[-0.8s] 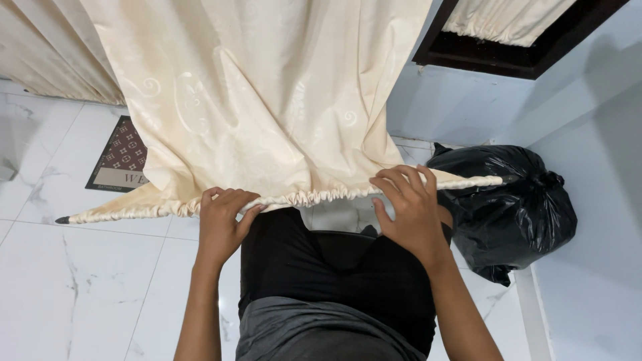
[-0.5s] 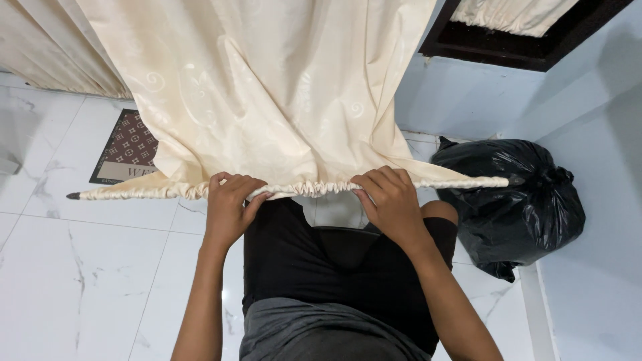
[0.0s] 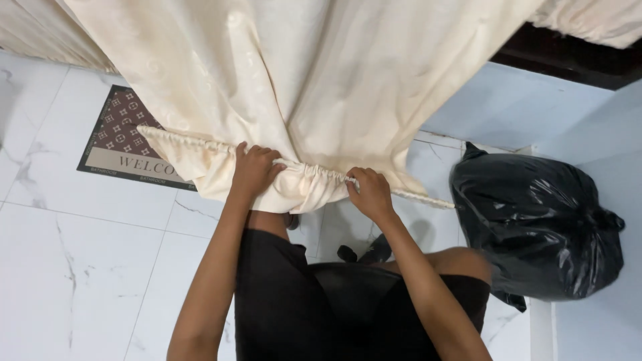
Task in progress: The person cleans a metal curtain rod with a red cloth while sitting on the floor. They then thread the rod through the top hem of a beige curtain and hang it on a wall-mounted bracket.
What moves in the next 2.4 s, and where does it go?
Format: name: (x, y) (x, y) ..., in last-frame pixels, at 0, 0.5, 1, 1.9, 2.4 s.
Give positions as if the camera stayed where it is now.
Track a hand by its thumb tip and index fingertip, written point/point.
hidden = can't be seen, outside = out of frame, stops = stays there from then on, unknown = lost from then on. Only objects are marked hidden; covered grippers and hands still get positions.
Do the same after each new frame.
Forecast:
beige curtain: (296, 95) (282, 42) outside stops
left hand: (284, 166)/(279, 158) (285, 173)/(278, 155) (224, 124)/(220, 116) (265, 119)/(246, 96) (353, 167)/(356, 148)
right hand: (349, 184)/(349, 179) (319, 183)/(319, 167) (384, 160)/(385, 155) (420, 131)/(441, 114) (475, 198)/(477, 187)

